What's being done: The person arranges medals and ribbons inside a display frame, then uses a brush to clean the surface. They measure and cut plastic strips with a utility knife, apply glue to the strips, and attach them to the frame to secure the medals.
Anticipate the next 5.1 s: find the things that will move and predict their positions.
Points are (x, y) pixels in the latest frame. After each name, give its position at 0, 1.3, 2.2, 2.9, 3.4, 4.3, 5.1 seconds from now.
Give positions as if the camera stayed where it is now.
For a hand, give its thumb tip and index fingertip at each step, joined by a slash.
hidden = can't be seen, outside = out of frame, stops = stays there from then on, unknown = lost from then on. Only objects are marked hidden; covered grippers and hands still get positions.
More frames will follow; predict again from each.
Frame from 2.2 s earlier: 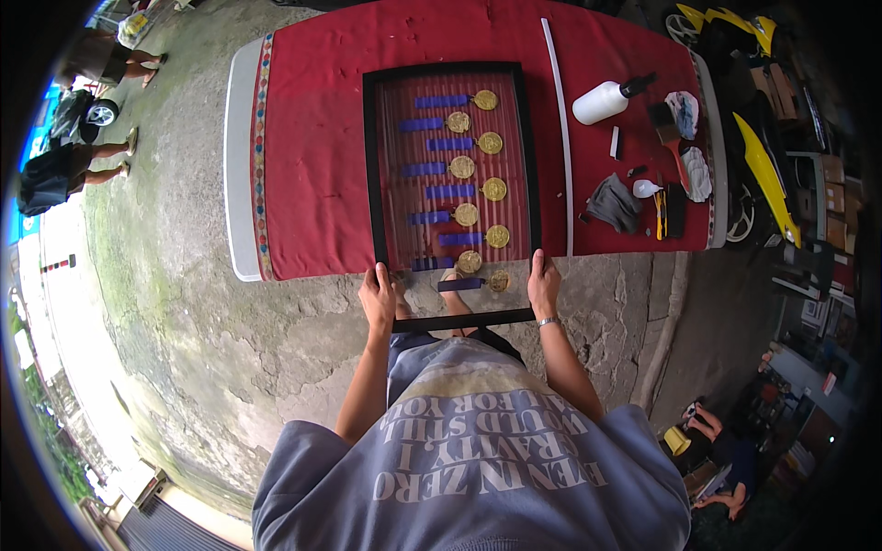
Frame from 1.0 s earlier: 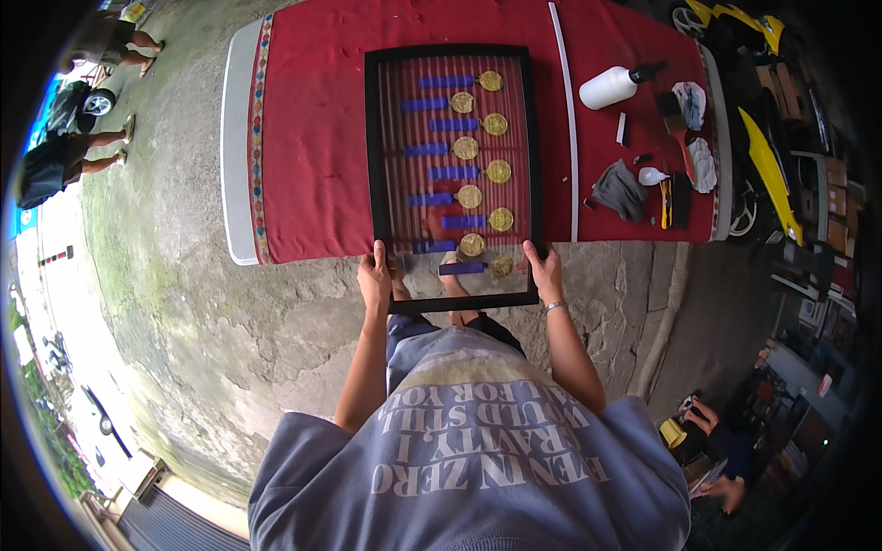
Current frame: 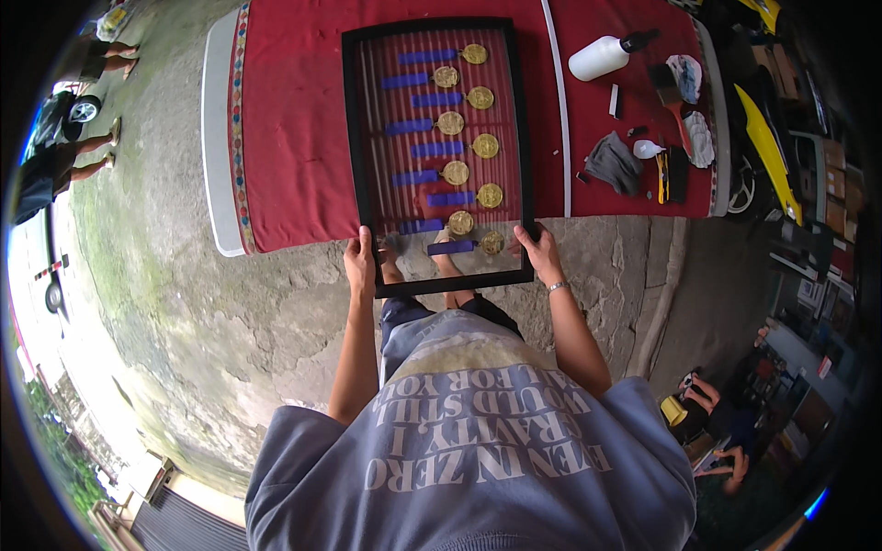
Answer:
black medal display frame: (438, 150) (443, 151) (440, 153) (407, 85) outside (379, 115) (358, 103)
left hand: (366, 229)/(376, 240) (372, 239)/(385, 241) (359, 153)/(373, 153) (254, 72)/(303, 91) (154, 47)/(189, 24) (265, 143)/(249, 89) (284, 112)/(273, 97)
right hand: (518, 225)/(519, 233) (528, 225)/(524, 234) (525, 170)/(514, 179) (590, 67)/(536, 102) outside/(555, 8) (490, 33)/(487, 10) (418, 59)/(434, 58)

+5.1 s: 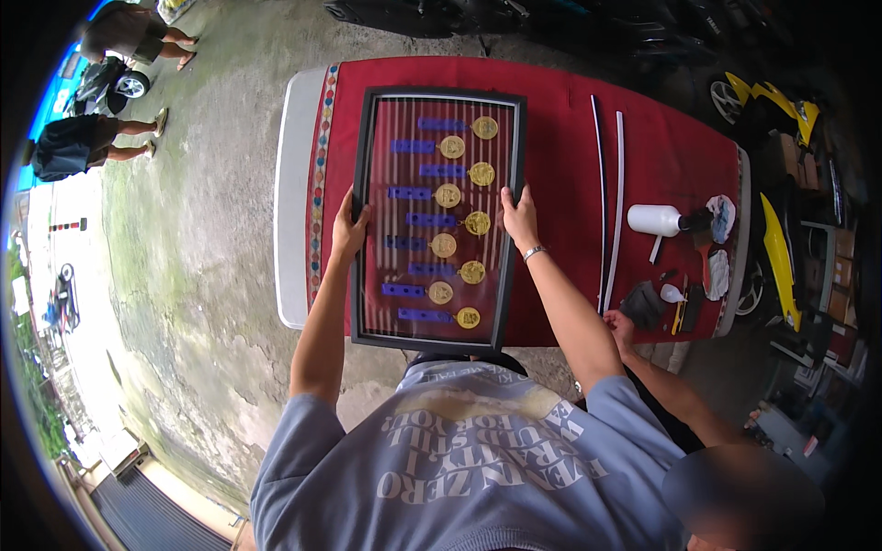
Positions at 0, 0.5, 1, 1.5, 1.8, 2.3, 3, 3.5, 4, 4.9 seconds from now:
red-handled paintbrush: (704, 252) (704, 252) (704, 252) (704, 252) (704, 252) (704, 252) (708, 230) (760, 288) (546, 257) (387, 128)
left hand: (368, 206)/(356, 185) (366, 209)/(353, 187) (369, 212)/(359, 190) (463, 281)/(463, 248) (476, 325)/(482, 299) (450, 384)/(458, 385) (783, 515)/(784, 499) outside (425, 418)/(426, 410) (385, 394)/(387, 393)
right hand: (503, 188)/(514, 183) (495, 181)/(519, 161) (451, 197)/(456, 166) (533, 291)/(536, 297) (697, 300)/(693, 303) (674, 252)/(679, 251) (711, 240)/(708, 235) (764, 280)/(757, 279) (546, 246)/(539, 228) (367, 130)/(373, 127)

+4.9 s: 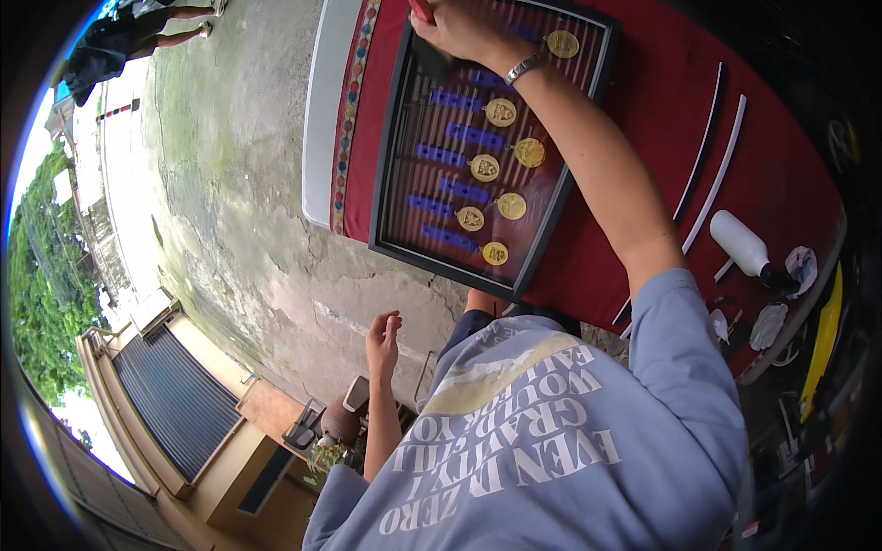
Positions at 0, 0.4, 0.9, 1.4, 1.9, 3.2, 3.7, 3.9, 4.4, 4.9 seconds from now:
red-handled paintbrush: (427, 30) (430, 276) (510, 254) (517, 248) (517, 247) (510, 250) (510, 247) (510, 247) (507, 253) (456, 83)
left hand: (392, 316)/(396, 312) (383, 224)/(375, 202) (432, 168)/(419, 141) (421, 161)/(400, 134) (425, 172)/(410, 146) (429, 126)/(415, 99) (418, 168)/(399, 144) (417, 175)/(395, 151) (412, 158)/(396, 136) (418, 279)/(409, 260)
right hand: (405, 29)/(416, 26) (437, 290)/(433, 286) (506, 287)/(500, 265) (517, 282)/(514, 259) (516, 277)/(514, 257) (518, 279)/(514, 261) (517, 278)/(512, 259) (516, 276)/(512, 259) (517, 273)/(514, 260) (490, 96)/(472, 86)

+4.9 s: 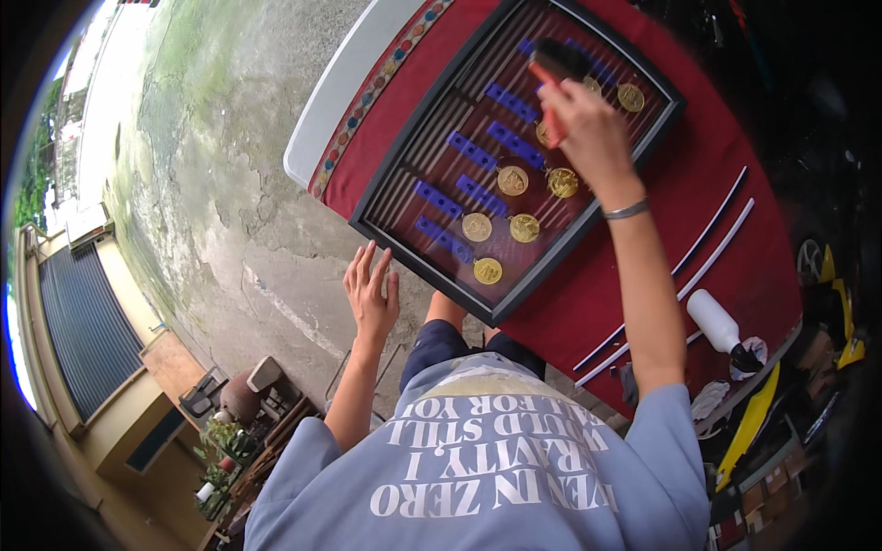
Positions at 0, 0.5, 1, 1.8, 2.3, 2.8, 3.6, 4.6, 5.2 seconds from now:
red-handled paintbrush: (551, 83) (526, 128) (399, 240) (494, 146) (593, 87) (441, 315) (552, 66) (623, 321) (619, 273)
left hand: (392, 273)/(389, 249) (397, 353)/(404, 355) (390, 336)/(406, 347) (391, 361)/(403, 363) (393, 343)/(403, 344) (396, 334)/(405, 336) (377, 314)/(382, 320) (342, 233)/(345, 247) (349, 279)/(349, 290)
right hand: (562, 112)/(550, 94) (532, 112)/(531, 116) (424, 258)/(415, 253) (501, 81)/(495, 108) (602, 64)/(588, 55) (452, 321)/(457, 312) (543, 63)/(542, 58) (630, 352)/(633, 330) (611, 317)/(621, 321)

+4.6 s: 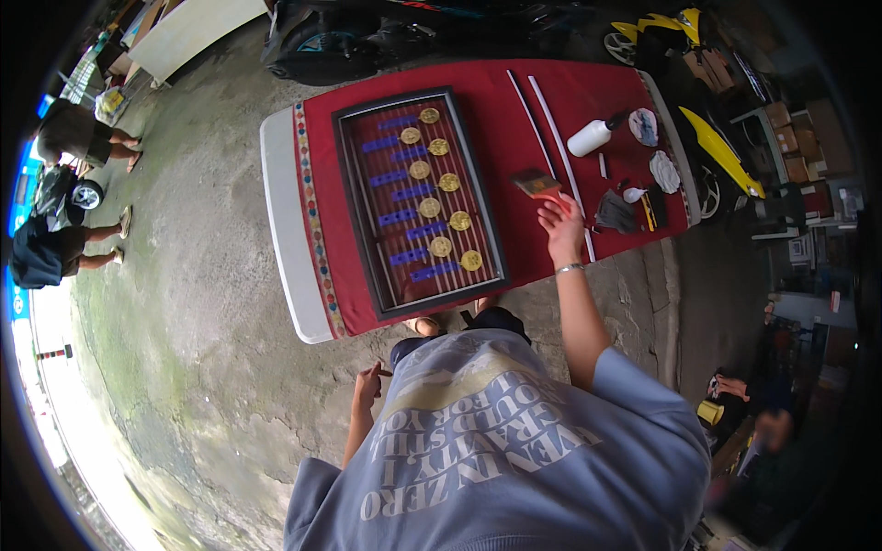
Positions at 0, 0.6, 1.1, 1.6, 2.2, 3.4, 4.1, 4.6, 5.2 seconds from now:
red-handled paintbrush: (549, 194) (518, 185) stops
long black plastic strip: (542, 147) (542, 147) (506, 143) (470, 204) (405, 202) (453, 114) (542, 122) (546, 220) (532, 226)
left hand: (377, 361)/(388, 371) (410, 372)/(418, 382) (503, 242)/(503, 240) (508, 219)/(505, 202) (482, 222)/(479, 211) (531, 195)/(526, 175) (521, 270)/(505, 256) (505, 333)/(490, 312) (435, 377)/(425, 369)
right hand: (573, 201)/(562, 194) (556, 215)/(563, 209) (581, 213)/(584, 202) (587, 231)/(589, 217) (557, 246)/(561, 232) (548, 240)/(546, 234) (591, 175)/(570, 167) (565, 229)/(545, 216) (565, 199)/(552, 194)

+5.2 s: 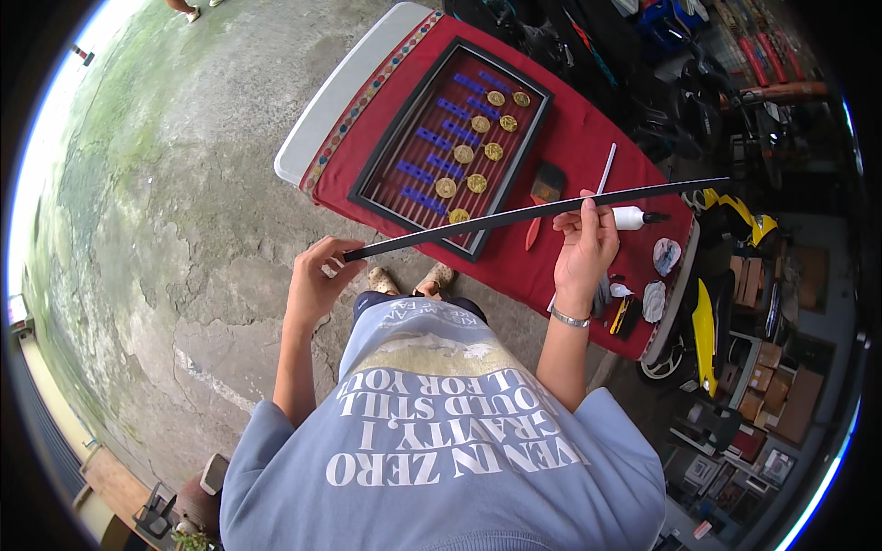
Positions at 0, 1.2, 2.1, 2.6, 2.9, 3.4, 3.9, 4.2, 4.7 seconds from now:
long black plastic strip: (544, 211) (542, 221) (531, 225) (535, 224) (538, 225) (563, 232) (560, 241) (550, 244) (539, 235)
left hand: (362, 263)/(361, 246) (297, 222)/(293, 205) (323, 207)/(310, 182) (332, 205)/(323, 176) (332, 199)/(325, 175) (331, 198)/(330, 181) (331, 222)/(330, 210) (371, 250)/(360, 211) (384, 289)/(380, 284)
right hand: (591, 202)/(583, 193) (586, 232)/(580, 210) (670, 263)/(662, 241) (671, 266)/(664, 244) (671, 266)/(665, 245) (660, 266)/(655, 245) (613, 253)/(608, 237) (601, 248)/(594, 240) (581, 222)/(574, 221)

